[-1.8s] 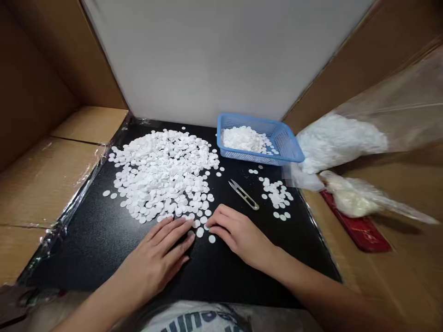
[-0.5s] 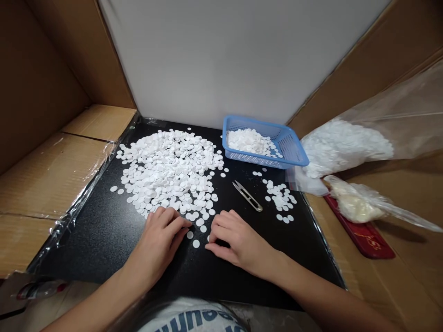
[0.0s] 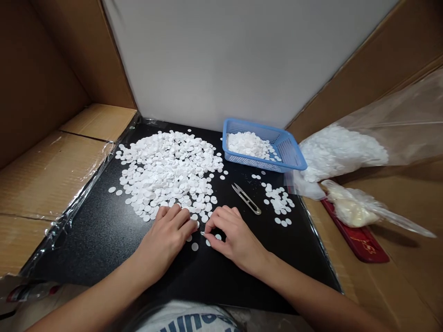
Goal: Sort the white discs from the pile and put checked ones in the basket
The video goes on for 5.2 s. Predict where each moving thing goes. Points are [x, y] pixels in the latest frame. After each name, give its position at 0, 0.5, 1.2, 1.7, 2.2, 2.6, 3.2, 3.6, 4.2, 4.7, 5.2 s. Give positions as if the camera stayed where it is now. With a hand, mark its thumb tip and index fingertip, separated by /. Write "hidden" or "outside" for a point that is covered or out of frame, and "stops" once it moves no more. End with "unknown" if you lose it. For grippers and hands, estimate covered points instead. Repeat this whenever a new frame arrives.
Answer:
left hand: [195, 228]/[195, 232] [176, 232]/[179, 240] [163, 243]/[166, 253] [174, 257]/[178, 259] [185, 268]/[202, 246] [186, 279]/[209, 258] [185, 249]/[194, 242] [181, 258]/[196, 255] [190, 274]/[211, 257] [192, 242]/[199, 235] [200, 249]/[202, 239]
right hand: [207, 231]/[208, 235] [200, 232]/[199, 230] [207, 221]/[211, 228] [212, 239]/[206, 234] [203, 249]/[190, 238] [202, 248]/[201, 255] [200, 220]/[200, 227] [204, 229]/[203, 233] [208, 219]/[208, 225] [204, 218]/[208, 227] [222, 220]/[223, 225]

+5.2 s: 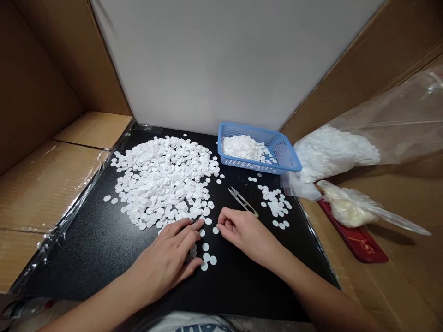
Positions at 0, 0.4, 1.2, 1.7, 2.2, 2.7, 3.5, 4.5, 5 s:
left hand: [198, 257]/[200, 246] [201, 261]/[208, 247] [201, 260]/[208, 257] [193, 251]/[202, 253] [190, 250]/[198, 253] [179, 264]/[190, 254] [178, 254]/[186, 229] [192, 228]/[191, 234] [186, 232]/[191, 235]
right hand: [221, 225]/[222, 231] [211, 226]/[210, 233] [213, 241]/[217, 245] [218, 220]/[212, 223] [208, 236]/[208, 238] [219, 225]/[206, 224] [194, 221]/[193, 225] [200, 228]/[198, 230] [213, 234]/[219, 241]

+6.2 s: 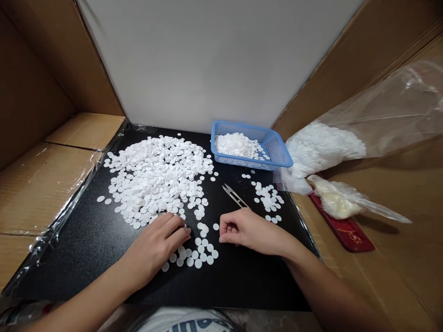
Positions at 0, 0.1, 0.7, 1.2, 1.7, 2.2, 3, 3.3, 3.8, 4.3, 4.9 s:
white plastic disc: hidden hidden hidden hidden hidden hidden hidden hidden hidden [202, 217] [212, 220]
left hand: [184, 237]/[190, 238] [182, 240]/[187, 244] [173, 244]/[181, 244] [178, 244]/[185, 243] [191, 232]/[197, 234] [201, 226]/[203, 231] [179, 244]/[194, 238] [173, 240]/[184, 240] [185, 265]/[196, 259] [193, 222]/[195, 224] [194, 213]/[194, 216]
right hand: [218, 238]/[226, 240] [216, 239]/[227, 238] [213, 221]/[216, 224] [202, 232]/[198, 227] [203, 230]/[205, 230] [217, 227]/[220, 228] [216, 232]/[219, 234] [211, 239]/[212, 246] [202, 237]/[205, 242] [204, 217]/[203, 217] [216, 219]/[217, 220]

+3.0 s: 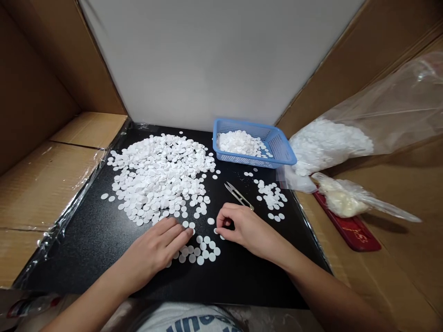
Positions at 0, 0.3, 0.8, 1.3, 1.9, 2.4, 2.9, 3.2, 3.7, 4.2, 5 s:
white plastic disc: hidden hidden hidden [203, 215] [214, 217] [217, 209] [216, 213] [216, 212] [216, 212] hidden hidden
left hand: [181, 241]/[196, 235] [175, 237]/[186, 237] [187, 261]/[198, 256] [194, 220]/[197, 222] [196, 211]/[196, 214] [194, 207]/[196, 212] [185, 204]/[192, 207] [180, 203]/[189, 205] [189, 224]/[203, 224] [189, 243]/[206, 242] [199, 207]/[199, 212]
right hand: [218, 229]/[221, 232] [212, 236]/[214, 243] [203, 234]/[206, 239] [205, 214]/[205, 215] [218, 217]/[219, 217] [219, 208]/[220, 214] [219, 213]/[216, 217] [224, 203]/[219, 207] [217, 217]/[211, 210] [205, 210]/[201, 207] [217, 206]/[215, 207]

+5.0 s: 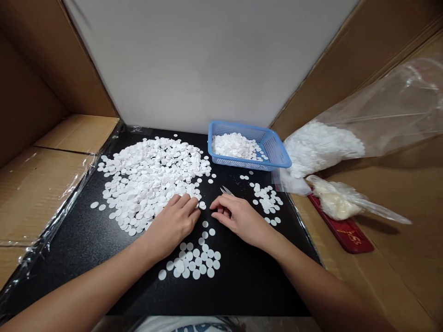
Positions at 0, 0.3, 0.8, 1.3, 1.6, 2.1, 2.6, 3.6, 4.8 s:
metal thread snips: [228, 193] [228, 193] [228, 193] [235, 191] [215, 205] [214, 208] [214, 208] [213, 208] [231, 197]
white plastic disc: hidden hidden [210, 213] [207, 204] [203, 203] [207, 207] [206, 206] [206, 206] [192, 216]
left hand: [195, 214]/[195, 219] [191, 221]/[192, 226] [215, 214]/[217, 212] [211, 204]/[213, 202] [210, 202]/[207, 202] [212, 203]/[210, 206] [213, 205]/[211, 206] [213, 205]/[211, 207] [200, 210]/[199, 212]
right hand: [214, 213]/[212, 214] [206, 224]/[207, 225] [220, 203]/[218, 204] [235, 194]/[228, 190] [221, 209]/[208, 190] [220, 209]/[205, 195] [221, 210]/[206, 196] [221, 210]/[206, 196] [226, 195]/[225, 193]

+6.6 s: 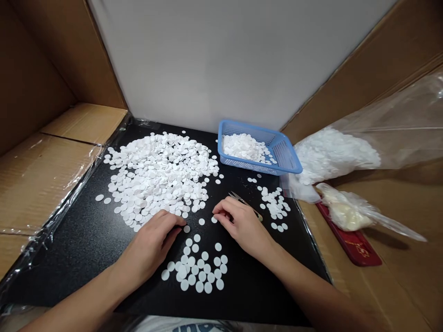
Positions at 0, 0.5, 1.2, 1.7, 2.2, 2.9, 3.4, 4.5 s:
left hand: [178, 228]/[186, 228] [183, 234]/[192, 233] [189, 247]/[194, 219] [180, 244]/[191, 231] [183, 237]/[191, 218] [185, 247]/[193, 218] [183, 223]/[188, 228] [165, 234]/[177, 235]
right hand: [217, 213]/[214, 218] [202, 232]/[194, 238] [199, 230]/[198, 238] [209, 214]/[208, 215] [201, 229]/[198, 234] [207, 206]/[201, 211] [208, 211]/[202, 208] [210, 228]/[205, 231]

